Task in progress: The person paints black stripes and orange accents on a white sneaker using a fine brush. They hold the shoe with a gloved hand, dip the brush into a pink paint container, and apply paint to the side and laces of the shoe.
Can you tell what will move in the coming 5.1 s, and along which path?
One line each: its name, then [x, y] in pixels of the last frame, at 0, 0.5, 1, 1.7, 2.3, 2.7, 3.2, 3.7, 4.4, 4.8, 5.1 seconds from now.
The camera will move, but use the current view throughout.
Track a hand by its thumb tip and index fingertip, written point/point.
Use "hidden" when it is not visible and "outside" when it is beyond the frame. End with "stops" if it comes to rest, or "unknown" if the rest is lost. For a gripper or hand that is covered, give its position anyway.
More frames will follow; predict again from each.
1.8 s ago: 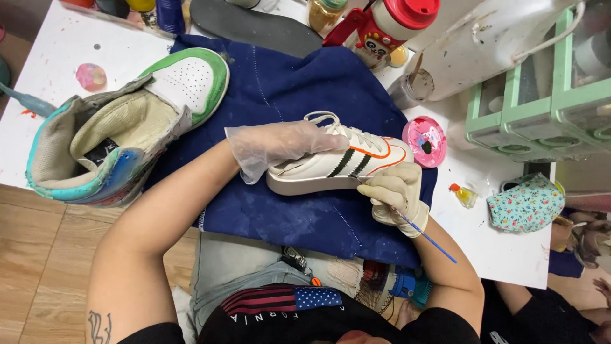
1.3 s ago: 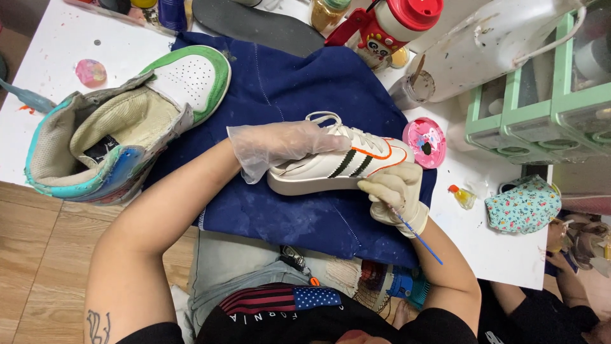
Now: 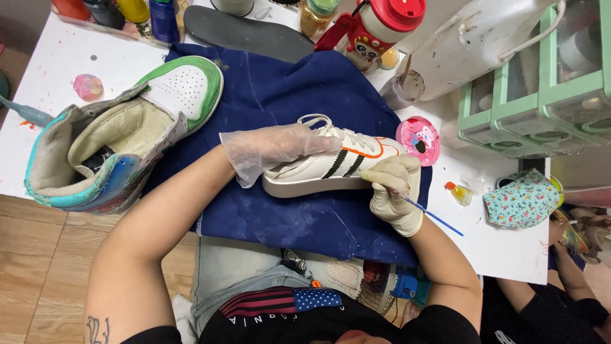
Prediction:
white sneaker with black stripes and orange trim: [333, 166] [334, 165] [335, 165] [334, 164] [336, 164] [336, 163] [349, 163] [353, 160] [347, 155] stops
fine blue paintbrush: [410, 202] [413, 200] [419, 195] [408, 193] [412, 196] [419, 196] [504, 193] [462, 155] [466, 153] [468, 155] [485, 192]
left hand: [355, 151]/[325, 179] [355, 149]/[332, 174] [357, 150]/[331, 174] [360, 147]/[334, 172] [359, 145]/[335, 171] [358, 147]/[335, 172] [371, 147]/[354, 169] [377, 142]/[345, 143] [333, 190]/[327, 164] [315, 221]/[319, 172] [319, 220]/[321, 167]
right hand: [378, 189]/[366, 175] [380, 185]/[369, 173] [384, 182]/[370, 170] [379, 181]/[364, 169] [383, 182]/[367, 170] [388, 185]/[374, 169] [487, 153]/[475, 160] [441, 143]/[441, 147] [446, 143]/[439, 148] [452, 148]/[443, 155] [453, 166]/[436, 162]

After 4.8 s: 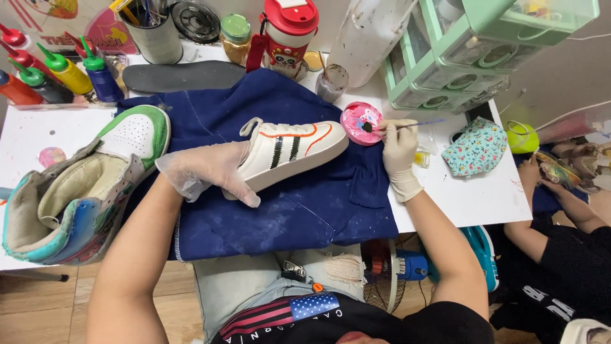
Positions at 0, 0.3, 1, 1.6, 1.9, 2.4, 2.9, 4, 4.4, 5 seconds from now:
white sneaker with black stripes and orange trim: [284, 156] [281, 154] [266, 157] stops
fine blue paintbrush: [408, 125] [413, 149] [339, 158] [331, 166] [332, 168] [341, 165] [332, 167] [336, 160] [331, 161] [333, 166]
left hand: [264, 215]/[264, 174] [267, 213]/[265, 170] [250, 211]/[258, 173] [254, 210]/[260, 173] stops
right hand: [393, 124]/[387, 132] [380, 135]/[366, 137] [306, 168]/[298, 163] [302, 171]/[294, 165] [302, 172]/[296, 167] [308, 169]/[301, 164] [303, 172]/[296, 169] [307, 161]/[300, 156] [302, 165]/[295, 162] [303, 169]/[298, 165]

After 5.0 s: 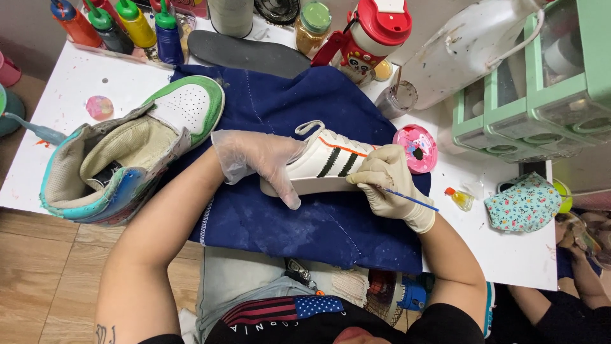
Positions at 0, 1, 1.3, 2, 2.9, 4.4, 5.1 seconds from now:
white sneaker with black stripes and orange trim: [323, 163] [323, 163] [323, 163] [324, 163] [326, 165] [354, 209] [378, 217]
fine blue paintbrush: [391, 192] [395, 183] [401, 182] [403, 183] [408, 167] [479, 167] [469, 167]
left hand: [300, 214]/[306, 177] [300, 214]/[307, 176] [299, 215]/[306, 177] [300, 216]/[308, 177] [301, 216]/[308, 178] [362, 201]/[348, 185] [389, 183]/[394, 203]
right hand: [359, 187]/[352, 179] [364, 178]/[355, 170] [370, 176]/[360, 168] [371, 179]/[358, 170] [373, 161]/[366, 155] [459, 154]/[451, 161] [452, 153]/[450, 152]

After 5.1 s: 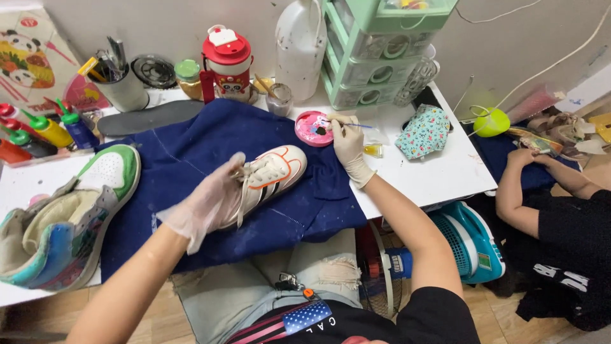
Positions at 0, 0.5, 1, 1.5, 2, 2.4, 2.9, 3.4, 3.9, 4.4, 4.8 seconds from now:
white sneaker with black stripes and orange trim: [260, 182] [246, 144] [236, 167] [237, 173] [242, 178] [243, 172] [242, 178] [239, 177] [229, 172] stops
fine blue paintbrush: [349, 124] [352, 122] [353, 122] [351, 122] [354, 123] [356, 118] [349, 121] [346, 120] [303, 152] [294, 167] [296, 167]
left hand: [249, 152]/[271, 167] [225, 129]/[239, 135] [232, 108]/[224, 157] [283, 149]/[244, 154] [249, 165]/[244, 155] [273, 148]/[265, 165] [256, 165]/[261, 146] [241, 160]/[261, 158] [228, 152]/[242, 135] [231, 155]/[247, 137] [230, 156]/[245, 139]
right hand: [333, 120]/[329, 119] [336, 120]/[333, 130] [337, 120]/[334, 132] [336, 121]/[333, 130] [338, 121]/[334, 131] [340, 123]/[336, 128] [334, 123]/[332, 130] [331, 123]/[328, 129] [270, 150]/[268, 155] [264, 165]/[261, 165] [265, 165]/[261, 165]

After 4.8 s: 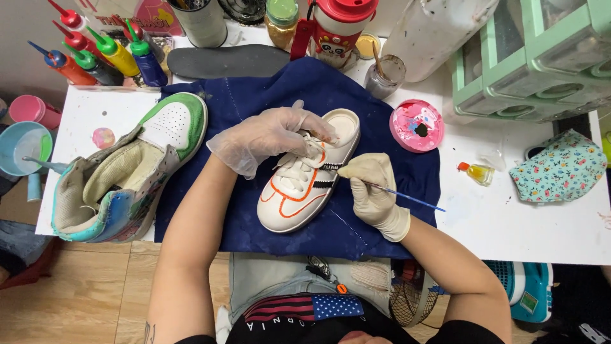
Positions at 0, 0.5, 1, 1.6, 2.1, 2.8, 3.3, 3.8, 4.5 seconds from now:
white sneaker with black stripes and orange trim: [307, 174] [306, 174] [306, 174] [307, 174] [306, 174] [307, 174] [308, 173] [302, 169] [298, 165]
fine blue paintbrush: [389, 191] [383, 191] [389, 188] [382, 187] [393, 185] [393, 183] [386, 183] [396, 167] [380, 154]
left hand: [311, 155]/[335, 136] [312, 155]/[333, 136] [313, 155]/[334, 136] [313, 155]/[336, 135] [311, 155]/[336, 137] [310, 155]/[334, 138] [310, 155]/[333, 137] [295, 140]/[315, 124] [285, 138]/[305, 120]
right hand: [350, 176]/[343, 172] [344, 176]/[339, 171] [351, 172]/[344, 171] [345, 171]/[341, 167] [358, 171]/[350, 168] [358, 168]/[350, 166] [351, 165]/[345, 166] [356, 150]/[360, 158] [336, 146]/[338, 146]

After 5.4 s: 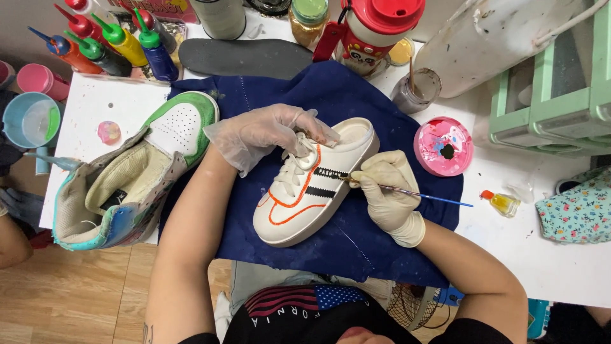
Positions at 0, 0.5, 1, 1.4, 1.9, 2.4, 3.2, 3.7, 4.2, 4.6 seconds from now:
fine blue paintbrush: [406, 192] [410, 192] [414, 189] [414, 191] [417, 186] [500, 173] [441, 223] [403, 215] stops
left hand: [304, 155]/[326, 138] [305, 159]/[326, 142] [304, 160]/[325, 143] [302, 159]/[324, 142] [301, 155]/[326, 138] [299, 154]/[324, 142] [298, 158]/[322, 148] stops
right hand: [352, 173]/[361, 175] [361, 171]/[365, 173] [368, 169]/[366, 170] [370, 172]/[367, 171] [374, 166]/[370, 171] [476, 148]/[480, 160] [399, 198]/[397, 196] [354, 206]/[349, 193] [363, 206]/[357, 196] [361, 203]/[356, 194]

